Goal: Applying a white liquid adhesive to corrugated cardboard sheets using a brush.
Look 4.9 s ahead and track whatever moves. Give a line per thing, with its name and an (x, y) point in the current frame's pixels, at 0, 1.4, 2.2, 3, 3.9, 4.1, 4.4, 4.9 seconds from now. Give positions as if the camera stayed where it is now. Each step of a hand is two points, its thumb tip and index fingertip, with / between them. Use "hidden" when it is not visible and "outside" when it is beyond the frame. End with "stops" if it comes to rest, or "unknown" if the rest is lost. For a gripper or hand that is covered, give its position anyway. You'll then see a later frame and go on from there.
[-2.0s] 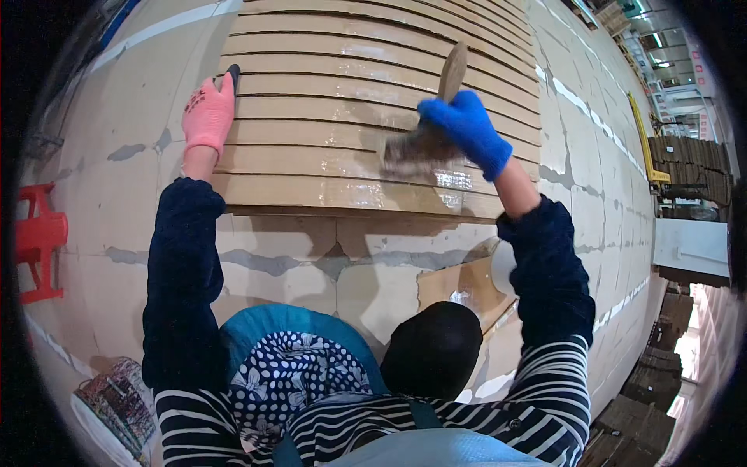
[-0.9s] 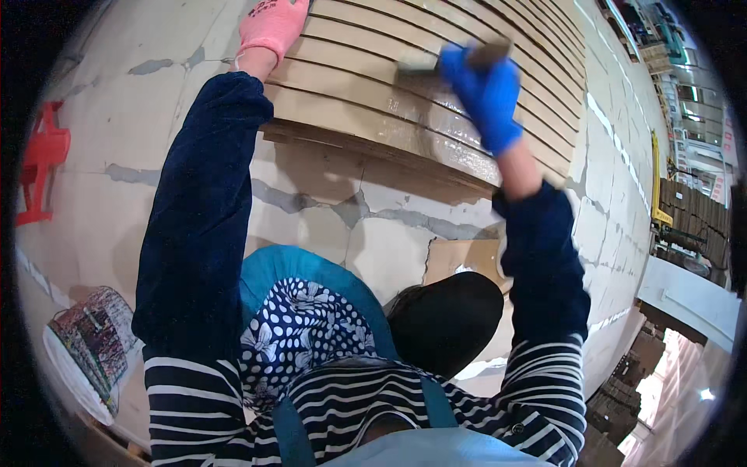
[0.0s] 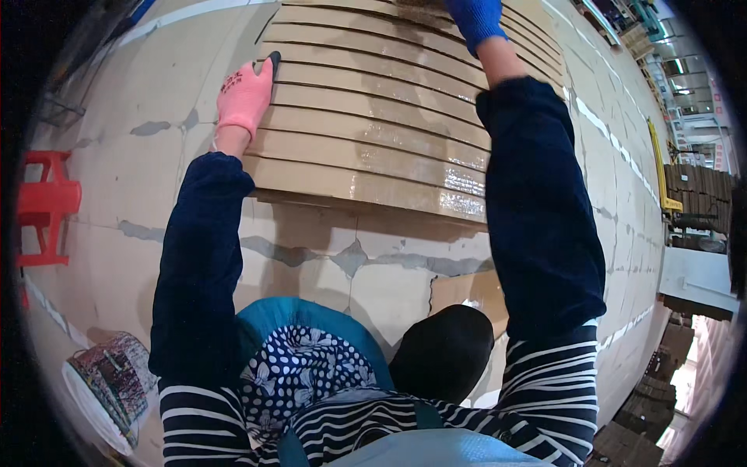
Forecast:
wide wooden-handled brush: (423, 6) hidden (488, 287) (492, 300) stops
fanned stack of corrugated cardboard sheets: (391, 82) (391, 82) (391, 82) (407, 88) (389, 122) (390, 108) (396, 108) (400, 109)
left hand: (266, 60)/(248, 72) (265, 58)/(250, 66) (205, 129)/(211, 135) (235, 155)/(220, 156) (206, 111)/(204, 115) (216, 112)/(208, 111) (213, 151)/(218, 157) (211, 128)/(204, 149)
right hand: outside (501, 24)/(499, 31) (497, 280)/(493, 279) (551, 212)/(563, 206) (549, 180)/(545, 194) (550, 175)/(546, 188) (547, 207)/(546, 193) (580, 205)/(565, 198)

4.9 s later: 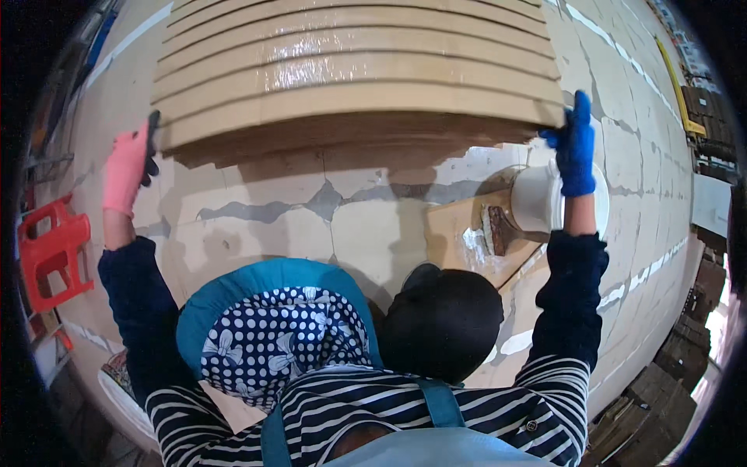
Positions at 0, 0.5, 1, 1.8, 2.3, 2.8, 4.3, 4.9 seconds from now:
fanned stack of corrugated cardboard sheets: (356, 41) (361, 81) (352, 68) (352, 30) (356, 62) (358, 67) (359, 52) (359, 25)
left hand: (147, 120)/(151, 139) (155, 147)/(144, 130) (158, 109)/(157, 115) (141, 121)/(155, 118) (148, 117)/(159, 114) (148, 135)/(153, 126) (170, 99)/(165, 103) (193, 80)/(186, 99)
right hand: (582, 101)/(563, 97) (552, 113)/(558, 109) (539, 79)/(540, 98) (582, 96)/(559, 92) (552, 98)/(543, 104) (547, 107)/(552, 100) (547, 74)/(542, 93) (533, 49)/(529, 72)

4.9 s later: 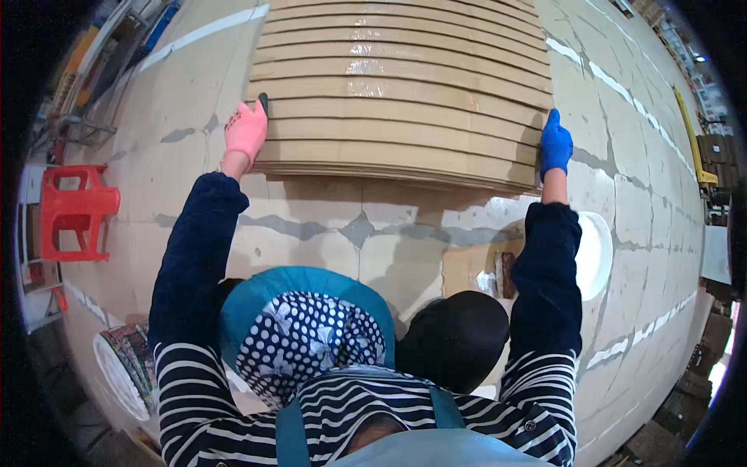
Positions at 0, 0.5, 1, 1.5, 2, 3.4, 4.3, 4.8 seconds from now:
fanned stack of corrugated cardboard sheets: (403, 76) (391, 65) (413, 91) (405, 104) (404, 108) (407, 96) (407, 100) (395, 82)
left hand: (257, 97)/(246, 113) (244, 143)/(241, 153) (224, 127)/(228, 125) (226, 111)/(228, 118) (229, 114)/(223, 119) (197, 124)/(207, 131) (228, 125)/(225, 127) (248, 97)/(257, 103)
right hand: (549, 111)/(544, 131) (539, 159)/(539, 175) (569, 157)/(554, 160) (560, 146)/(550, 162) (555, 139)/(550, 155) (558, 166)/(563, 148) (551, 147)/(544, 165) (538, 120)/(541, 122)

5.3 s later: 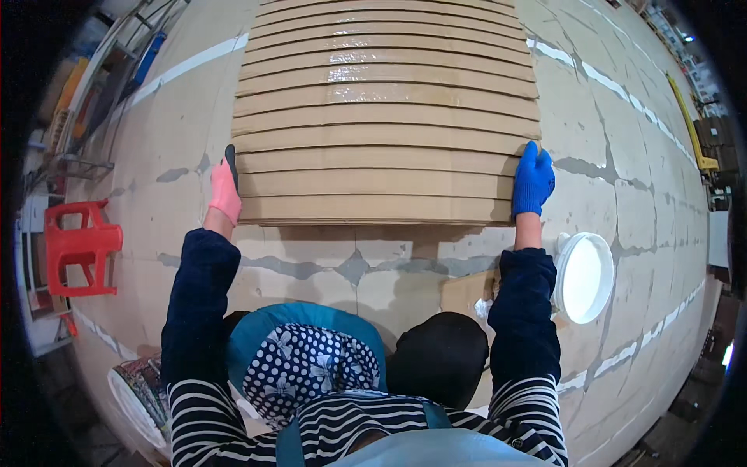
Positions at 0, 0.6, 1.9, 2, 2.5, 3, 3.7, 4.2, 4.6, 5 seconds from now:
fanned stack of corrugated cardboard sheets: (388, 99) (391, 103) (408, 121) stops
long flat bamboo stick: (529, 335) (529, 335) (529, 335) (529, 335) (529, 335) (510, 360) (585, 399) (638, 357) (651, 359) (651, 356)
left hand: (232, 147)/(244, 153) (238, 168)/(239, 162) (221, 152)/(222, 147) (232, 139)/(247, 140) (224, 135)/(213, 137) (217, 111)/(217, 114) (238, 111)/(230, 121) (244, 103)/(230, 117) (247, 108)/(236, 124) (247, 108)/(232, 123)
right hand: (531, 146)/(535, 152) (539, 142)/(539, 156) (518, 176)/(534, 166) (505, 224)/(527, 211) (528, 353)/(529, 354) (476, 378)/(480, 389) (530, 456)/(526, 457) (674, 416)/(676, 407) unknown

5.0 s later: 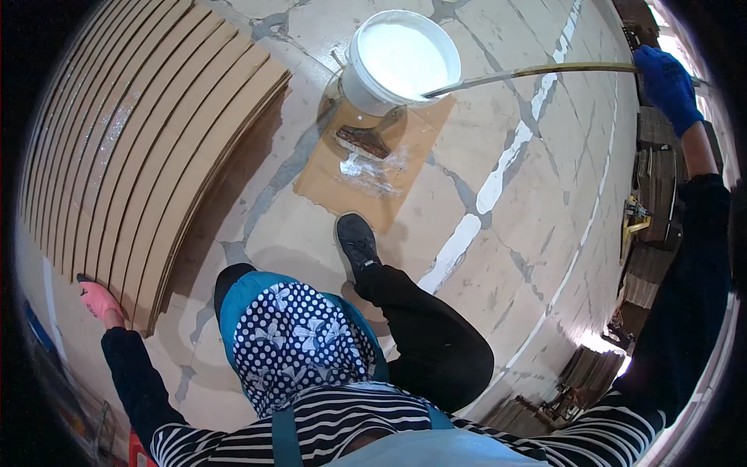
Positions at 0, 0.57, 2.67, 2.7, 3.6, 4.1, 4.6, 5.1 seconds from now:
long flat bamboo stick: (560, 68) (549, 89) (469, 156) (469, 157) (489, 157) (499, 156) (508, 157) (533, 164)
right hand: (648, 63)/(642, 55) (631, 105)/(636, 98) (469, 228)/(472, 229) (468, 227)/(471, 229) (456, 212)/(465, 213) (462, 208)/(469, 210) (469, 203)/(476, 206) (483, 201)/(490, 201)

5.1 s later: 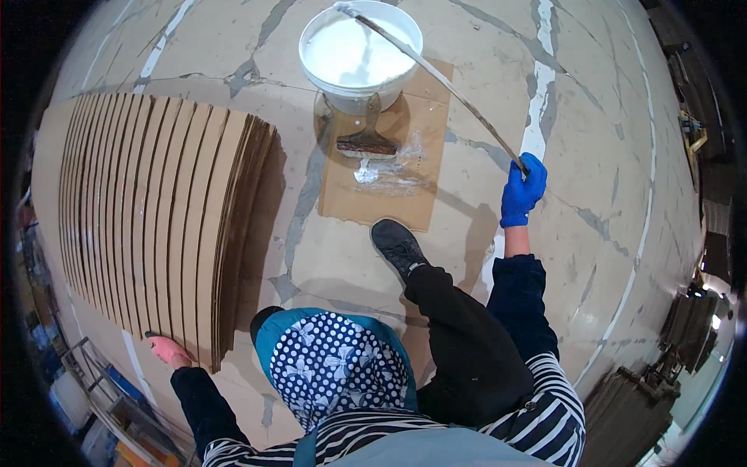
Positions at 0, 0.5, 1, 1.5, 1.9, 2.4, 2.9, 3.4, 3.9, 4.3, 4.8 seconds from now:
long flat bamboo stick: (449, 88) (473, 73) (504, 87) (473, 156) (448, 191) (447, 197) (448, 191) (456, 192) (463, 191) (458, 179) (460, 192)
right hand: (516, 163)/(523, 161) (522, 156)/(526, 155) (541, 182)/(547, 179) (516, 235)/(519, 234) (481, 261)/(485, 260) (469, 272)/(471, 277) (462, 263)/(461, 267) (481, 256)/(475, 270) (483, 267)/(479, 279) (473, 248)/(476, 255) (485, 265)/(477, 270)

